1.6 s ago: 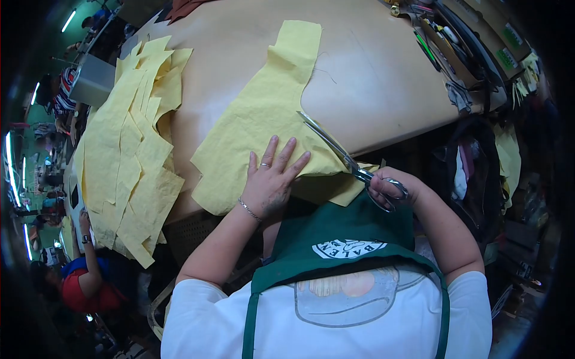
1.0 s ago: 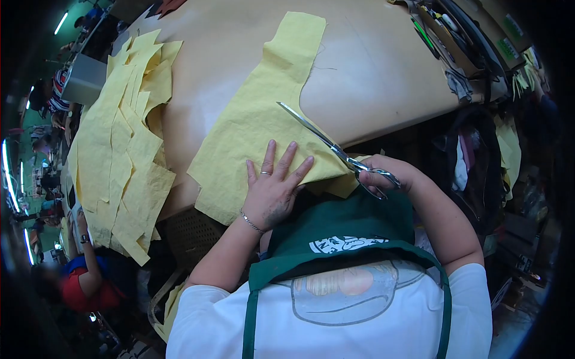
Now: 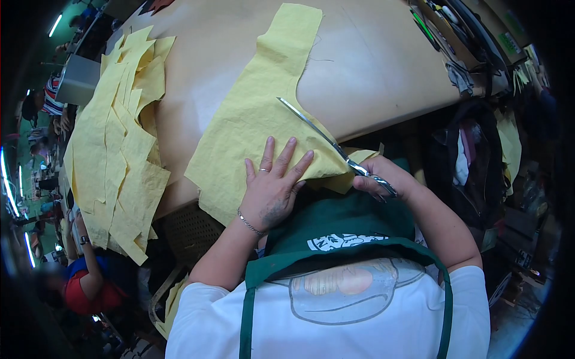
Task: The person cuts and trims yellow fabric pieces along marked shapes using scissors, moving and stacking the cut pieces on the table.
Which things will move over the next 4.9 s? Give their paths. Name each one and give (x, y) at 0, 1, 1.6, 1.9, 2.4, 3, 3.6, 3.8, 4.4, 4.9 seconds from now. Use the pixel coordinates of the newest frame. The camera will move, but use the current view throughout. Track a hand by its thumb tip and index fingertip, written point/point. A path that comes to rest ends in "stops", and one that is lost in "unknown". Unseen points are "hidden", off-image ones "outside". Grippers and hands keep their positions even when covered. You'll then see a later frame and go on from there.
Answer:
large metal scissors: (340, 150) (343, 157) (361, 178) (363, 179) (366, 174) (369, 174) (365, 164) (364, 165) (327, 134) (321, 126)
yellow fabric piece: (261, 122) (268, 124) (274, 129) (277, 129) (281, 136) (286, 131) (284, 124) (284, 123) (288, 128) (292, 131)
left hand: (296, 183)/(311, 155) (319, 177)/(325, 147) (322, 173)/(327, 143) (321, 173)/(328, 142) (328, 183)/(339, 152) (310, 184)/(316, 147) (291, 161)/(306, 140) (293, 161)/(306, 140) (300, 167)/(313, 140) (311, 171)/(323, 141)
right hand: (349, 183)/(364, 189) (346, 193)/(367, 197) (349, 196)/(370, 200) (352, 196)/(372, 200) (355, 188)/(370, 189) (356, 189)/(374, 190) (363, 179)/(370, 184) (356, 180)/(369, 184) (356, 189)/(375, 193) (359, 199)/(375, 199)

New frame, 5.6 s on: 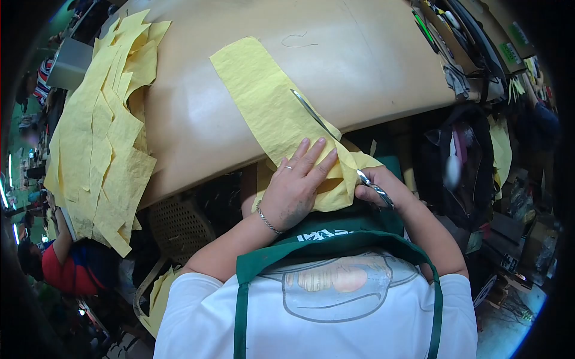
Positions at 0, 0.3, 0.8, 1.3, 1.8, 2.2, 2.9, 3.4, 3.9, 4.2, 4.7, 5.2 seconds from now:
large metal scissors: (329, 133) (327, 131) (332, 134) (339, 145) (338, 144) (331, 138) (327, 135) (322, 130) (309, 117) (299, 108) (333, 83) (222, 126)
yellow fabric piece: (292, 131) (292, 131) (298, 140) (297, 142) (299, 146) (298, 148) (295, 150) (295, 152) (289, 145) (285, 143) (270, 151) (231, 161)
left hand: (316, 181)/(333, 154) (315, 180)/(335, 153) (327, 192)/(346, 165) (328, 199)/(347, 168) (330, 206)/(348, 178) (328, 209)/(344, 185) (331, 213)/(348, 187) (328, 216)/(350, 190) (327, 220)/(352, 191) (325, 219)/(350, 192) (295, 217)/(313, 196) (208, 209)/(217, 202)
right hand: (352, 193)/(358, 194) (349, 197)/(359, 193) (353, 193)/(359, 193) (348, 193)/(356, 194) (357, 173)/(355, 188) (335, 175)/(345, 177) (332, 171)/(344, 174) (322, 166)/(344, 173) (310, 145)/(339, 157) (298, 135)/(330, 148) (333, 96)/(338, 123) (258, 123)/(255, 106)

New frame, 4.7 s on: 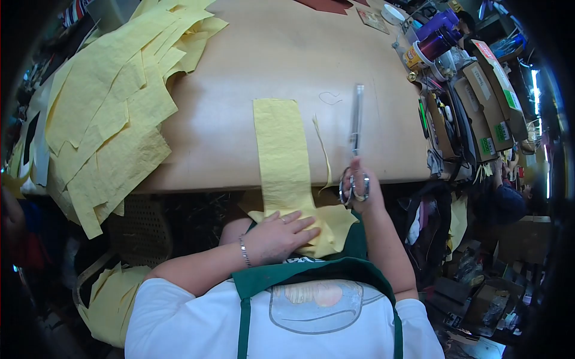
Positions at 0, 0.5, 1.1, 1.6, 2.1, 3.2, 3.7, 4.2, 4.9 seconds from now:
large metal scissors: (356, 146) (256, 148) (304, 125) (378, 180) (345, 222) (338, 220) (338, 208) (341, 191) (383, 105)
yellow fabric piece: (287, 184) (250, 178) (273, 155) (276, 135) (273, 143) (273, 141) (274, 140) (277, 140) (220, 116)
left hand: (295, 245)/(315, 230) (220, 219)/(230, 215) (291, 176)/(293, 149) (300, 170)/(310, 153) (293, 169)/(305, 161) (294, 174)/(309, 164) (292, 175)/(309, 167) (292, 176)/(309, 167) (238, 87)/(245, 87)
right hand: (355, 157)/(347, 177) (287, 157)/(291, 142) (309, 157)/(327, 155) (357, 204)/(365, 210) (343, 250)/(342, 259) (331, 246)/(336, 257) (332, 230)/(334, 244) (332, 212)/(338, 230) (370, 126)/(390, 127)

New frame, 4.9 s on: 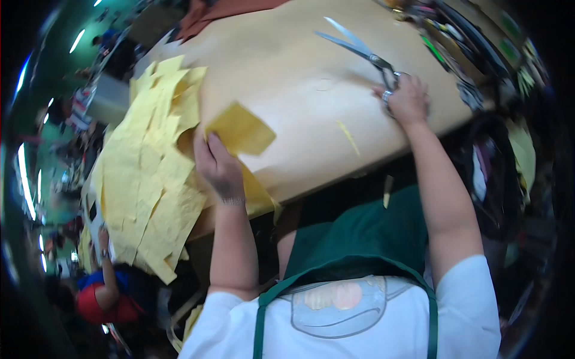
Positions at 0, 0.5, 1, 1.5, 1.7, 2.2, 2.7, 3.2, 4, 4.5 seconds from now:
large metal scissors: (377, 62) (377, 62) (377, 63) (376, 62) (378, 63) (379, 62) (401, 77) (395, 69) (349, 110) (373, 88)
yellow fabric piece: (241, 148) (255, 133) (265, 123) (282, 112) (267, 86) (105, 171) (126, 192) stops
yellow fabric piece: hidden hidden hidden hidden hidden hidden (208, 338) (209, 340) (97, 309) (151, 249)

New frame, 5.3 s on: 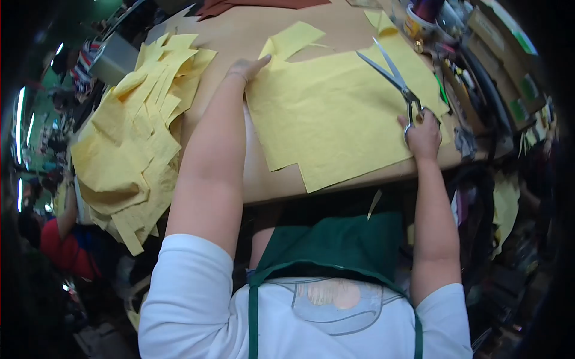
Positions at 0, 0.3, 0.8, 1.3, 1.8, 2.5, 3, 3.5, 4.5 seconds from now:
large metal scissors: (408, 95) (407, 94) (407, 96) (408, 95) (408, 95) (408, 93) (368, 116) (353, 202) (315, 218)
yellow fabric piece: (341, 112) (351, 120) (339, 111) (330, 115) (327, 120) (321, 118) (318, 129) (330, 115) (321, 120)
left hand: (267, 60)/(254, 70) (287, 30)/(284, 30) (237, 59)/(223, 47) (252, 46)/(238, 54) (245, 27)/(244, 28) (293, 183)/(293, 153) (277, 199)/(279, 173) (271, 199)/(273, 182) (286, 187)/(290, 190)
right hand: (401, 118)/(421, 112) (402, 119)/(421, 117) (401, 118)/(421, 117) (402, 118)/(421, 115) (402, 118)/(423, 113) (401, 117)/(423, 114) (365, 145)/(387, 139) (347, 237)/(358, 240) (319, 248)/(334, 251)

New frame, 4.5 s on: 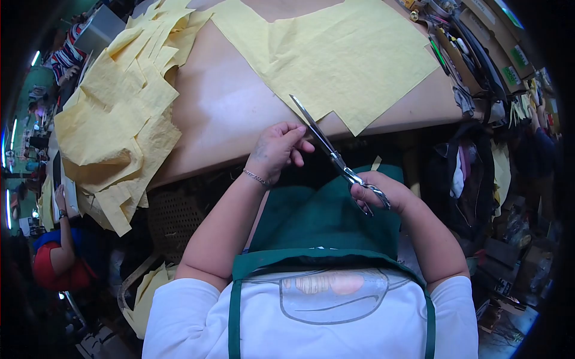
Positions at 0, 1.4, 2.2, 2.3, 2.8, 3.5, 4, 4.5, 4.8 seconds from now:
large metal scissors: (337, 159) (344, 163) (344, 166) (344, 166) (353, 177) (332, 150) (334, 152) (325, 142) (317, 131)
right hand: (348, 189)/(358, 199) (355, 194)/(371, 200) (354, 200)/(367, 206) (355, 202)/(368, 205) (369, 210)/(376, 215) (343, 182)/(356, 190) (344, 183)/(361, 192) (337, 171)/(353, 184) (329, 157)/(345, 173)

